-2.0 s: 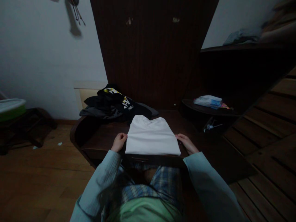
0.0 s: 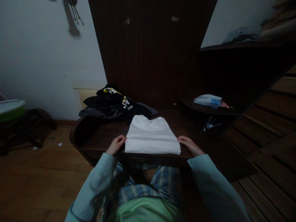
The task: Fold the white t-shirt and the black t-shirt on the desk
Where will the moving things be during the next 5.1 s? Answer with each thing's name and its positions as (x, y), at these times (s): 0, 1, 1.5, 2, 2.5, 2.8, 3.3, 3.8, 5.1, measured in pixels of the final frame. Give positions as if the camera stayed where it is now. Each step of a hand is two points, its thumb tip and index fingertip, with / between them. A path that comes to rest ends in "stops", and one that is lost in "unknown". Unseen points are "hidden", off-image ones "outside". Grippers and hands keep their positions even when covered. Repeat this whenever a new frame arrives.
left hand: (128, 138)/(124, 142) (129, 143)/(125, 147) (128, 144)/(125, 147) (126, 142)/(123, 146) (126, 142)/(124, 147) (127, 147)/(126, 150) (126, 143)/(122, 148) (127, 151)/(128, 150) (127, 151)/(123, 152)
right hand: (177, 139)/(179, 142) (177, 143)/(176, 147) (175, 144)/(177, 148) (177, 142)/(183, 147) (180, 144)/(182, 151) (178, 150)/(177, 152) (179, 147)/(186, 151) (181, 155)/(179, 154) (180, 153)/(183, 154)

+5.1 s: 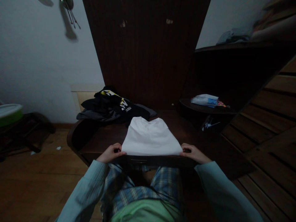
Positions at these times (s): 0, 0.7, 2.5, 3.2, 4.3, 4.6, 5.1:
left hand: (126, 153)/(122, 154) (128, 142)/(125, 148) unknown
right hand: (179, 153)/(182, 154) (175, 139)/(175, 141) (165, 127)/(166, 123) (165, 126)/(163, 121) (175, 144)/(178, 144) (176, 147)/(179, 147) (171, 134)/(169, 133)

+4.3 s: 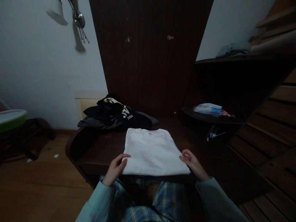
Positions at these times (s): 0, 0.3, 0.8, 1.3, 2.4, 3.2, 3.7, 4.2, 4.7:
left hand: (127, 160)/(130, 158) (125, 163)/(129, 162) (132, 149)/(134, 143) (141, 142)/(136, 135) (148, 139)/(148, 136) (147, 139)/(148, 133) (143, 136)/(135, 132) (138, 138)/(137, 137) (143, 150)/(137, 141)
right hand: (180, 157)/(183, 156) (180, 160)/(184, 160) (174, 145)/(172, 144) (157, 143)/(159, 136) (150, 140)/(150, 136) (152, 137)/(153, 133) (157, 135)/(163, 132) (161, 137)/(161, 137) (154, 153)/(160, 141)

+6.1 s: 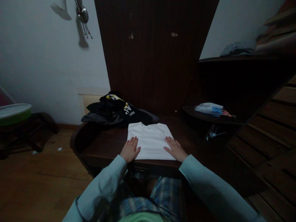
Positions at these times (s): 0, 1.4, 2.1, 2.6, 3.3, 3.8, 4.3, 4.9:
white t-shirt: (151, 141) (153, 149) (176, 147) (178, 146) (178, 131) (178, 130) (176, 128) (175, 126)
left hand: (139, 148)/(138, 140) (144, 140)/(140, 134) (164, 139)/(160, 133) (169, 156)/(164, 145) (171, 137)/(167, 131) (171, 136)/(167, 132) (158, 130)/(159, 126) (138, 130)/(139, 128)
right hand: (164, 148)/(164, 140) (160, 144)/(163, 136) (185, 144)/(185, 138) (186, 163)/(185, 154) (184, 143)/(185, 137) (184, 139)/(183, 135) (170, 134)/(170, 130) (170, 133)/(171, 129)

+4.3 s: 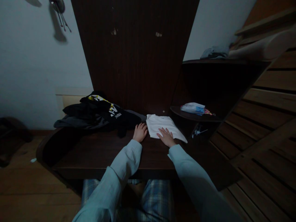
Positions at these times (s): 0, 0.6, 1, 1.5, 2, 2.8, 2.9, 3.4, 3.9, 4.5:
black t-shirt with yellow and white print: (108, 109) (110, 111) (110, 114) (120, 122) (127, 135) (136, 143) (138, 147) (138, 154) (137, 164) (136, 165)
left hand: (146, 131)/(147, 127) (125, 132)/(126, 130) (127, 133)/(126, 133) (130, 131)/(135, 135) (119, 128)/(115, 124) (122, 128)/(126, 130) (119, 128)/(117, 127) (125, 135)/(125, 130) (129, 137)/(132, 134) (130, 134)/(130, 135)
right hand: (158, 134)/(159, 130) (159, 133)/(159, 129) (158, 130)/(156, 127) (138, 134)/(137, 132) (144, 129)/(139, 132) (145, 135)/(144, 133) (145, 135)/(145, 135) (145, 130)/(147, 129) (134, 143)/(134, 132) (144, 134)/(146, 136)

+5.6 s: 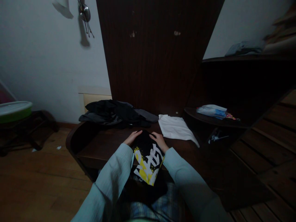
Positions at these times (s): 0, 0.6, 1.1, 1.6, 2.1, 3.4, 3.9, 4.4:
black t-shirt with yellow and white print: (148, 163) (148, 162) (150, 159) (150, 158) (149, 162) hidden (150, 165) (150, 166)
left hand: (142, 131)/(144, 132) (145, 133)/(146, 135) (145, 139)/(146, 138) (136, 131)/(138, 128) (134, 126)/(135, 126) (139, 133)/(141, 127) (149, 142)/(150, 133) (148, 139)/(149, 135)
right hand: (149, 135)/(150, 137) (156, 131)/(155, 132) (173, 128)/(171, 128) (172, 127)/(170, 128) (158, 135)/(154, 134) unknown

